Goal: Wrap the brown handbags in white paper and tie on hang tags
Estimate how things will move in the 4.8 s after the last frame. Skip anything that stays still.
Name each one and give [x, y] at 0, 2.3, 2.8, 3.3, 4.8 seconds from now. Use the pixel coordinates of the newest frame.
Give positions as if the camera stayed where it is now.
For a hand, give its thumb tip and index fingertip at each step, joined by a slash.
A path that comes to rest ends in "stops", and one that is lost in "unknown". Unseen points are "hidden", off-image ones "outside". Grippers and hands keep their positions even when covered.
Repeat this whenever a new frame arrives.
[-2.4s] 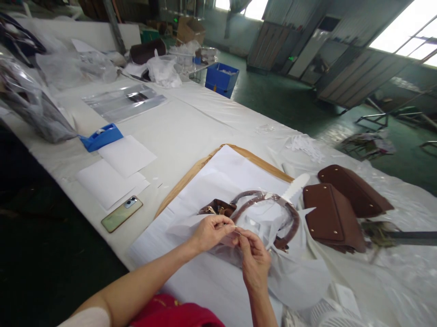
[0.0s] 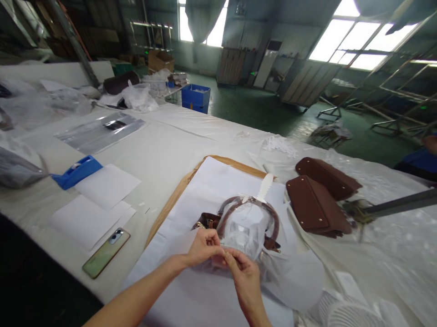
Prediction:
paper-wrapped brown handbag: [240, 240] [144, 143] [141, 152] stops
brown leather handbag: [315, 206] [315, 206] [315, 206] [323, 208] [297, 218]
cream hang tag with string: [223, 254] [130, 148] hidden hidden hidden
left hand: [225, 252]/[217, 250] [136, 98]/[128, 100] unknown

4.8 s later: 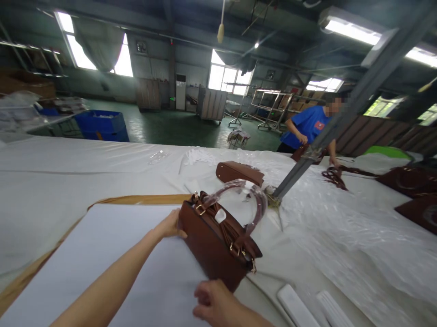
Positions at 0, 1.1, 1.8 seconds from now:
brown leather handbag: [217, 241] outside hidden
right hand: [199, 315]/[198, 304] [85, 171]/[153, 108] unknown

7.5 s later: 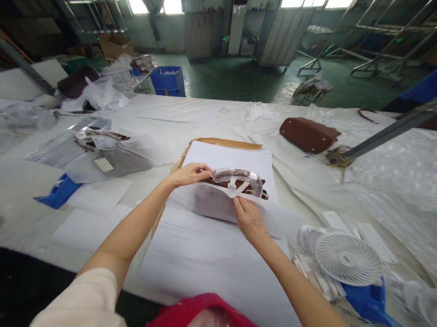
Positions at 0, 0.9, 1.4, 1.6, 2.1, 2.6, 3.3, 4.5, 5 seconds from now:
brown leather handbag: [231, 195] [231, 198] [230, 210] [229, 209] [228, 211] [228, 210] [222, 206] [233, 212] [232, 211]
white wrapping paper sheet: [222, 205] [218, 211] [223, 223] [222, 221] [217, 220] [224, 222] [211, 222] [203, 217] [193, 214]
white wrapping paper sheet: [229, 161] [229, 161] [229, 161] [229, 161] [229, 161] [229, 161] [229, 161] [229, 161] [220, 174]
left hand: [212, 174]/[213, 175] [216, 191]/[222, 191] [214, 210]/[216, 211] [215, 209]/[214, 211] [190, 199]/[201, 197] [227, 223]/[231, 205] [229, 224]/[232, 211] [231, 220]/[239, 206] unknown
right hand: [239, 208]/[232, 196] [238, 201]/[233, 198] [237, 214]/[233, 213] [236, 218]/[231, 212] [238, 217]/[232, 204] [247, 223]/[241, 213] [293, 290]/[291, 278] [292, 176]/[290, 178] [233, 158]/[234, 157]

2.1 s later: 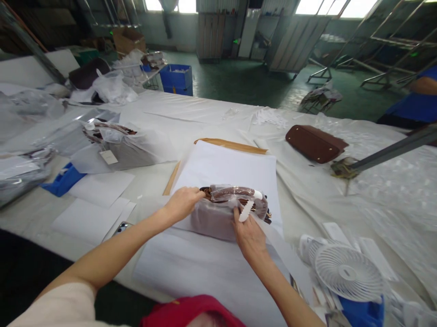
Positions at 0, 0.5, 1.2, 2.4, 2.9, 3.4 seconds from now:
white wrapping paper sheet: [218, 222] [225, 224] [213, 223] [204, 217] [194, 214] [185, 210]
white wrapping paper sheet: [231, 167] [231, 167] [231, 167] [231, 167] [223, 176] [222, 169]
left hand: [193, 199]/[204, 198] [228, 225]/[233, 208] [230, 227]/[234, 214] [232, 223]/[241, 209] unknown
right hand: [240, 221]/[235, 207] [249, 228]/[244, 217] [291, 299]/[289, 287] [297, 184]/[295, 185] [237, 161]/[237, 160] [238, 165]/[240, 166]

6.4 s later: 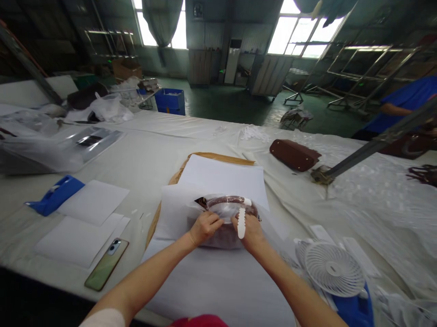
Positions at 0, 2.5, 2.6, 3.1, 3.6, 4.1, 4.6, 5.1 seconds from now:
white wrapping paper sheet: [220, 236] [226, 237] [223, 240] [214, 240] [214, 235] [215, 238] [210, 240] [205, 239]
white wrapping paper sheet: [215, 192] [225, 199] [220, 195] [213, 193] [215, 191] [218, 196] [220, 201] [226, 202]
left hand: [218, 221]/[223, 221] [223, 237]/[231, 228] [222, 236]/[231, 227] [219, 235]/[226, 227] [220, 234]/[230, 225] [220, 234]/[228, 222] [222, 238]/[230, 226] [229, 233]/[232, 227]
right hand: [235, 219]/[232, 222] outside [291, 323]/outside [224, 223]/[224, 228] [223, 221]/[224, 225] [223, 226]/[223, 227] [228, 230]/[230, 233] [264, 277]/[258, 278]

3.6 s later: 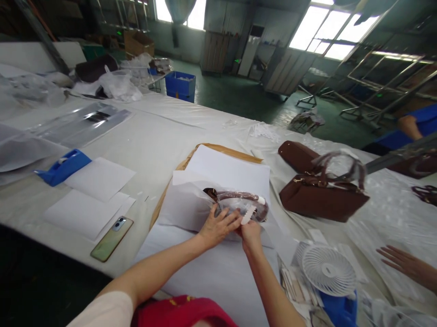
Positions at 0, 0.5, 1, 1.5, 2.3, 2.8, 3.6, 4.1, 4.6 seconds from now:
white wrapping paper sheet: [224, 226] [224, 229] [218, 230] [214, 228] [219, 229] [230, 233] [229, 229] stops
white wrapping paper sheet: [227, 183] [229, 189] [227, 193] [232, 194] [230, 196] [237, 199] [228, 191] stops
cream hang tag with string: hidden hidden hidden hidden hidden [317, 303] [301, 308] [229, 256] [232, 264]
left hand: [230, 225]/[241, 218] [229, 226]/[239, 215] [231, 229]/[240, 219] [238, 226]/[241, 221] [240, 226]/[245, 217] [248, 241]/[256, 236] [278, 290]/[275, 300] [238, 280]/[243, 292] [224, 236]/[220, 233]
right hand: [235, 214]/[234, 217] [236, 218]/[233, 219] [238, 223]/[238, 225] [266, 270]/[258, 269] [319, 298]/[324, 296] [322, 304]/[316, 308] [307, 310]/[299, 300] [242, 270]/[236, 262] [233, 266]/[229, 266]

